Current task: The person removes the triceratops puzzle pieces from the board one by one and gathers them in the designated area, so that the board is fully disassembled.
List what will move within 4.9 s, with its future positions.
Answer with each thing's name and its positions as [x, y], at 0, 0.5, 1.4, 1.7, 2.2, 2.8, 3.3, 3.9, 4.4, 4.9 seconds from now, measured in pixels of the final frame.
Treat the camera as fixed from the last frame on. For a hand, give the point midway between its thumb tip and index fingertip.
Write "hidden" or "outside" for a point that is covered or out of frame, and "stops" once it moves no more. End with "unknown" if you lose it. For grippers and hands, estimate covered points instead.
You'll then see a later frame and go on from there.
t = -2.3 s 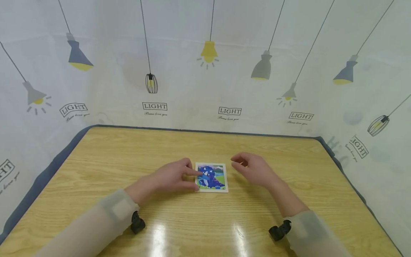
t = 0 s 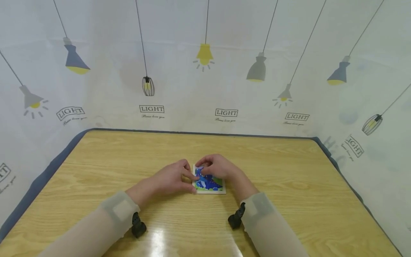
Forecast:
blue and pale lilac corner puzzle piece: [199, 171] [199, 171] [200, 169] [200, 168] [215, 158] [251, 159] [248, 156] [245, 155] stops
right hand: [199, 167] [199, 167] [200, 166] [200, 164] [215, 154] [248, 154] [247, 154] stops

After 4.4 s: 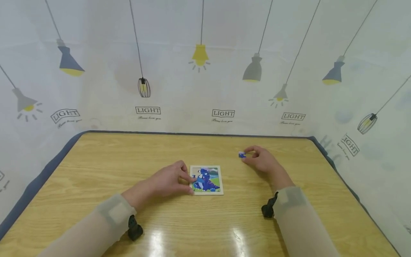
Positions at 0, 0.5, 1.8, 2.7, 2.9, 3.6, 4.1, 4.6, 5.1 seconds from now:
right hand: [242, 153] [241, 153] [207, 167] [203, 171] [203, 171] [204, 170] [204, 170] [205, 168] [204, 166]

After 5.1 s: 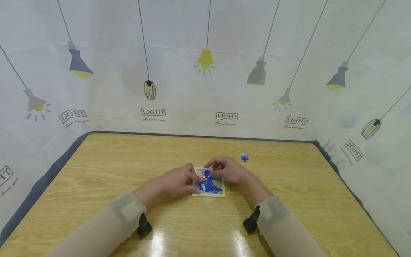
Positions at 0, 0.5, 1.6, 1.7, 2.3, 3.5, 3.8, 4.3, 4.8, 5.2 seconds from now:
blue puzzle piece with white horn markings: [208, 172] [223, 165] [260, 158] stops
right hand: [208, 168] [224, 163] [259, 155] [259, 155] [259, 155] [260, 153] [248, 156] [219, 171] [215, 174] [216, 174]

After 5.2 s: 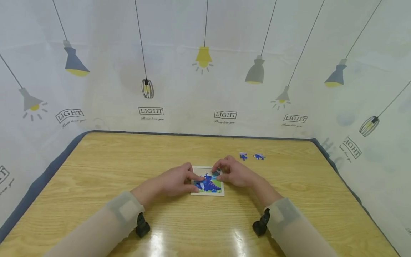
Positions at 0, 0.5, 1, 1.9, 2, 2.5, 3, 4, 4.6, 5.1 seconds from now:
gray-green landscape corner puzzle piece: [216, 173] [217, 173] [217, 172] [249, 160] [255, 159] [273, 158] stops
right hand: [215, 172] [214, 171] [214, 170] [246, 156] [252, 155] [271, 153] [275, 156] [273, 155] [273, 153] [242, 155]

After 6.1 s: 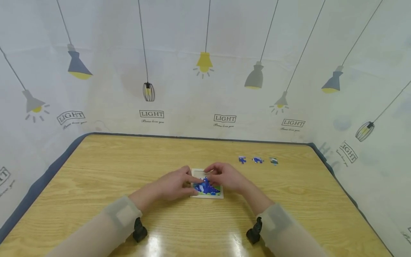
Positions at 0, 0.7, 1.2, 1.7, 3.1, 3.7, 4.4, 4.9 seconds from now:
light blue edge puzzle piece: hidden [199, 184] [199, 182] [199, 181] [245, 173] stops
right hand: [206, 173] [202, 181] [201, 180] [203, 178] [244, 169] [244, 171] [244, 169] [237, 169]

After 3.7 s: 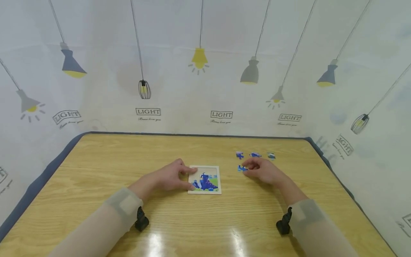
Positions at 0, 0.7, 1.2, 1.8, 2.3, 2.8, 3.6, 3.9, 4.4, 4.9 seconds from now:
dark blue puzzle piece: [205, 179] [205, 179] [205, 179] [205, 179] [205, 180] [205, 179] [206, 178] [209, 176] [246, 173] [260, 171]
right hand: [242, 166] [241, 165] [234, 165] [207, 173] [206, 177] [206, 176] [205, 172] [209, 169] [243, 167] [257, 166]

